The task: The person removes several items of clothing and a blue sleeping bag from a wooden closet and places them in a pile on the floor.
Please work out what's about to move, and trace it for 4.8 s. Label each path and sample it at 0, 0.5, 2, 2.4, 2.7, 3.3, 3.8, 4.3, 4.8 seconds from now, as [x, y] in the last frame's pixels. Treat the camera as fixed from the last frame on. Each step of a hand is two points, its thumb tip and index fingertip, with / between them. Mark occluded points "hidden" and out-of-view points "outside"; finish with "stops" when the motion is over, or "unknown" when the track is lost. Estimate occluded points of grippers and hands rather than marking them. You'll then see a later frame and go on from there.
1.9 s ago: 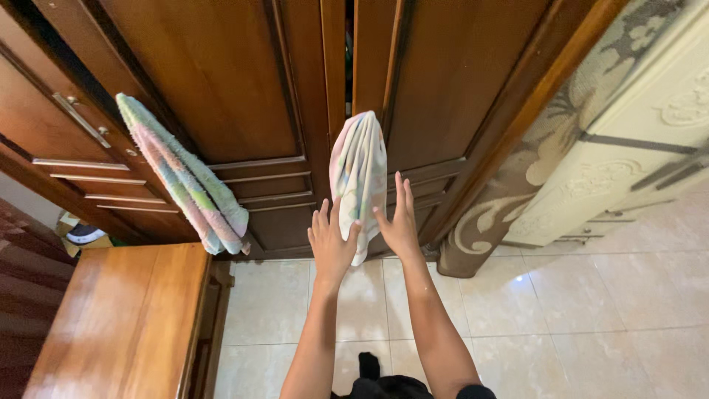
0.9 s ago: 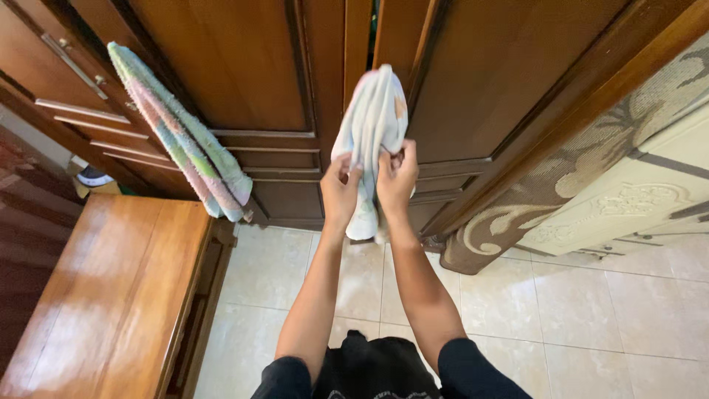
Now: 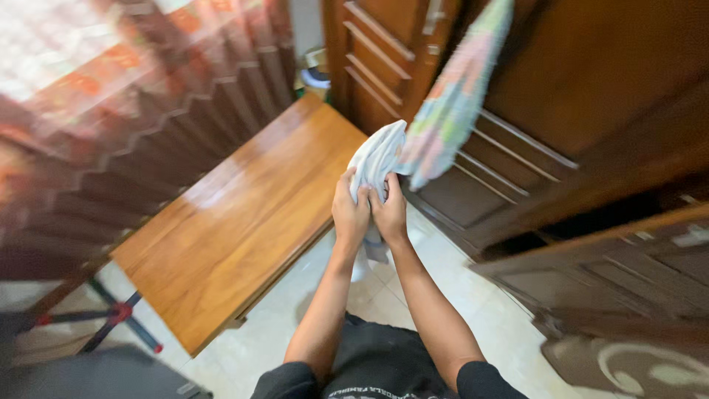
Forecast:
white patterned towel: [376, 164] [294, 122] [269, 125] [269, 125] [269, 125] [269, 125] [269, 125] hidden hidden
pastel multicolored towel: [454, 100] [454, 100] [476, 70] [385, 74] [313, 103] [292, 148] stops
wooden closet door: [620, 272] [620, 272] [620, 272] [620, 272] [620, 272] [620, 272] [620, 272] outside outside
left hand: [363, 186]/[352, 169] [297, 153]/[276, 135] [451, 93]/[455, 58] [365, 94]/[364, 58] [308, 108]/[291, 75] [295, 97]/[284, 72] [451, 154]/[465, 127] [698, 247]/outside outside
right hand: [369, 186]/[378, 176] [303, 133]/[315, 115] [489, 67]/[492, 58] [383, 68]/[393, 39] [312, 77]/[311, 69] [314, 98]/[320, 71] [478, 156]/[504, 139] [707, 245]/outside outside

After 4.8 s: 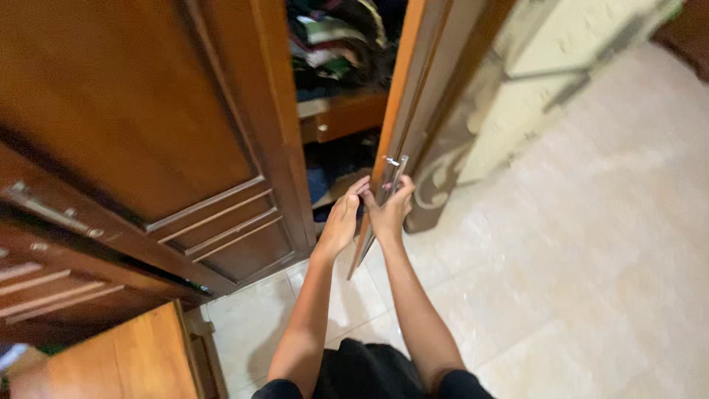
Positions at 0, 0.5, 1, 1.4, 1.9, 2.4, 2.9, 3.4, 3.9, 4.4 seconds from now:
wooden closet door: [412, 116] [493, 153] [473, 180] [473, 180] [517, 149] [514, 155] stops
stack of green, striped and dark shirts: [332, 39] [332, 39] [332, 39] [332, 39] [332, 39] [332, 39] [332, 39] [332, 39] [295, 27] [301, 29]
left hand: [354, 193]/[366, 178] [359, 229]/[368, 209] [279, 249]/[287, 224] [304, 236]/[309, 210] [416, 223]/[418, 193] [397, 199]/[395, 176] [350, 130]/[344, 105] [319, 109]/[305, 87] [313, 100]/[296, 78] [317, 112]/[300, 93]
right hand: [366, 193]/[399, 176] [380, 226]/[412, 200] [301, 239]/[321, 211] [348, 216]/[371, 186] [450, 200]/[483, 178] [410, 190]/[440, 162] [345, 145]/[367, 98] [308, 95]/[326, 39] [299, 41]/outside [298, 45]/outside

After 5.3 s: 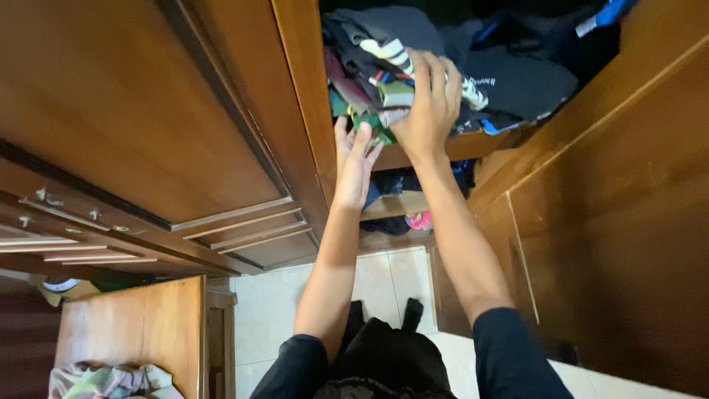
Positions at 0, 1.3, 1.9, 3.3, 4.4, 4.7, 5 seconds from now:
stack of green, striped and dark shirts: [388, 78] outside outside outside stops
left hand: [363, 126]/[349, 110] outside outside outside outside [349, 352]/[332, 319] [343, 233]/[326, 203]
right hand: [383, 89]/[411, 51] outside outside outside outside/[372, 386] [366, 307]/[381, 277] [331, 191]/[339, 149]

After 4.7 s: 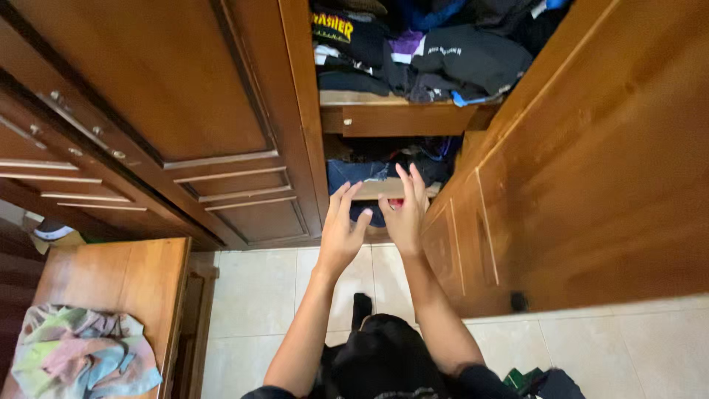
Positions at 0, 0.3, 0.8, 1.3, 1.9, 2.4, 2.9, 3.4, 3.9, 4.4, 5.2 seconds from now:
clothes stack with black Thrasher shirt: [350, 50] [350, 50] [350, 50] [333, 62] [341, 64] [344, 78] [359, 91] [371, 145] [427, 229] [512, 354] [538, 396]
left hand: [368, 213]/[358, 184] [371, 126]/[360, 99] [356, 95]/[344, 69] [335, 105]/[323, 85] [345, 114]/[335, 91] [336, 110]/[310, 93] [335, 87]/[320, 90] [343, 149]/[318, 142] [414, 236]/[386, 225] [539, 379]/[512, 336] outside/[524, 376]
right hand: [381, 196]/[398, 166] [359, 106]/[373, 63] [340, 51]/outside [328, 75]/[320, 13] [349, 56]/[321, 18] [356, 55]/[360, 24] [355, 103]/[350, 62] [358, 172]/[357, 136] [424, 263]/[437, 229] outside/[573, 390] outside

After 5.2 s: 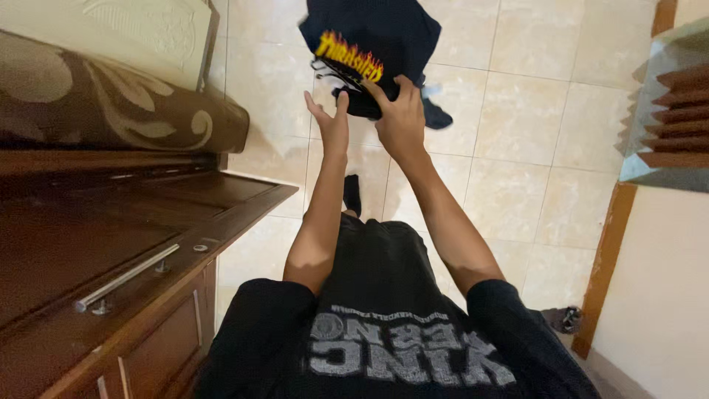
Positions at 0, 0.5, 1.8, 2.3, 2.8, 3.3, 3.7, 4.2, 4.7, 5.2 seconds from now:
clothes stack with black Thrasher shirt: [366, 50] [267, 48] stops
dark shirt with fish print: outside outside outside outside outside outside [41, 186] [251, 174] [305, 1] [257, 47]
left hand: [345, 97]/[307, 94] [351, 111]/[353, 90] [64, 367]/[11, 373] outside outside outside [16, 219]/outside [214, 185]/[201, 144] [224, 164]/[215, 124] [13, 149]/outside
right hand: [382, 119]/[366, 82] [360, 123]/[360, 93] [74, 290]/[14, 289] outside outside outside [29, 250]/outside [249, 175]/[259, 138] [299, 78]/[294, 30] [93, 113]/[51, 92]

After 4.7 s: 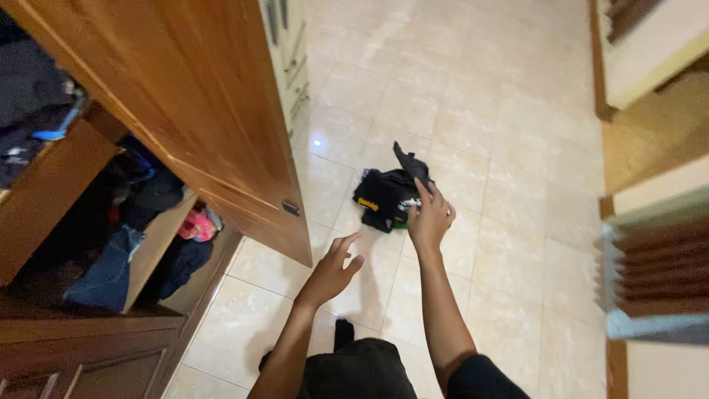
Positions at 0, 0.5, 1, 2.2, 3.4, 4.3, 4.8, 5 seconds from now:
wooden closet door: [205, 111] [205, 111] [254, 95] [281, 57] stops
dark shirt with fish print: [413, 172] [395, 194] stops
left hand: [361, 259]/[358, 234] [255, 235]/[243, 214] [254, 232]/[242, 210] [196, 244]/[180, 221] outside outside outside outside
right hand: [408, 213]/[410, 184] [285, 225]/[272, 211] [297, 185]/[301, 154] [248, 204]/[248, 168] outside outside [26, 167]/[28, 123] [25, 156]/[11, 104]

